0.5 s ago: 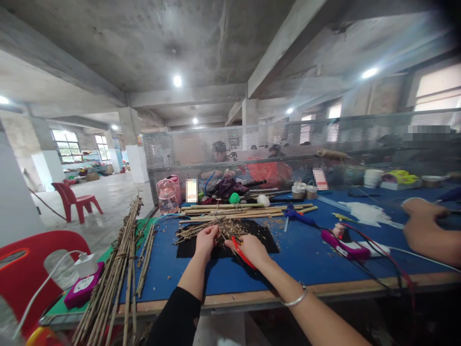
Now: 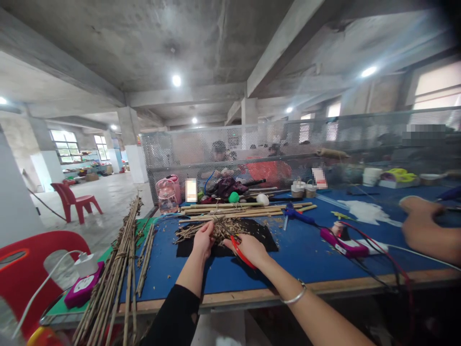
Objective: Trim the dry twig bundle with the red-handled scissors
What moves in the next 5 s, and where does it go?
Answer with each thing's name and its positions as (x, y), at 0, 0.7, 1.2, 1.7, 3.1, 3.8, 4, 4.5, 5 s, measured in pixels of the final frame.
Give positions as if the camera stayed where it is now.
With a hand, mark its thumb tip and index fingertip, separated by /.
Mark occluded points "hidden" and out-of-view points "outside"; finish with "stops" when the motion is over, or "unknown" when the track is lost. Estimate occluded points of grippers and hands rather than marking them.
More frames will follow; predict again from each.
red-handled scissors: (238, 251) (238, 250) (236, 250) (237, 253) (236, 238) stops
left hand: (214, 221)/(215, 222) (212, 220)/(213, 221) (215, 222)/(217, 224) (212, 227)/(205, 221) (227, 229)/(230, 233) stops
right hand: (225, 241)/(235, 246) (226, 242)/(237, 249) (223, 243)/(232, 250) (233, 255)/(240, 249) (225, 238)/(231, 236) (223, 237)/(229, 237) (224, 236)/(231, 239) (223, 238)/(229, 235) (224, 238)/(231, 239)

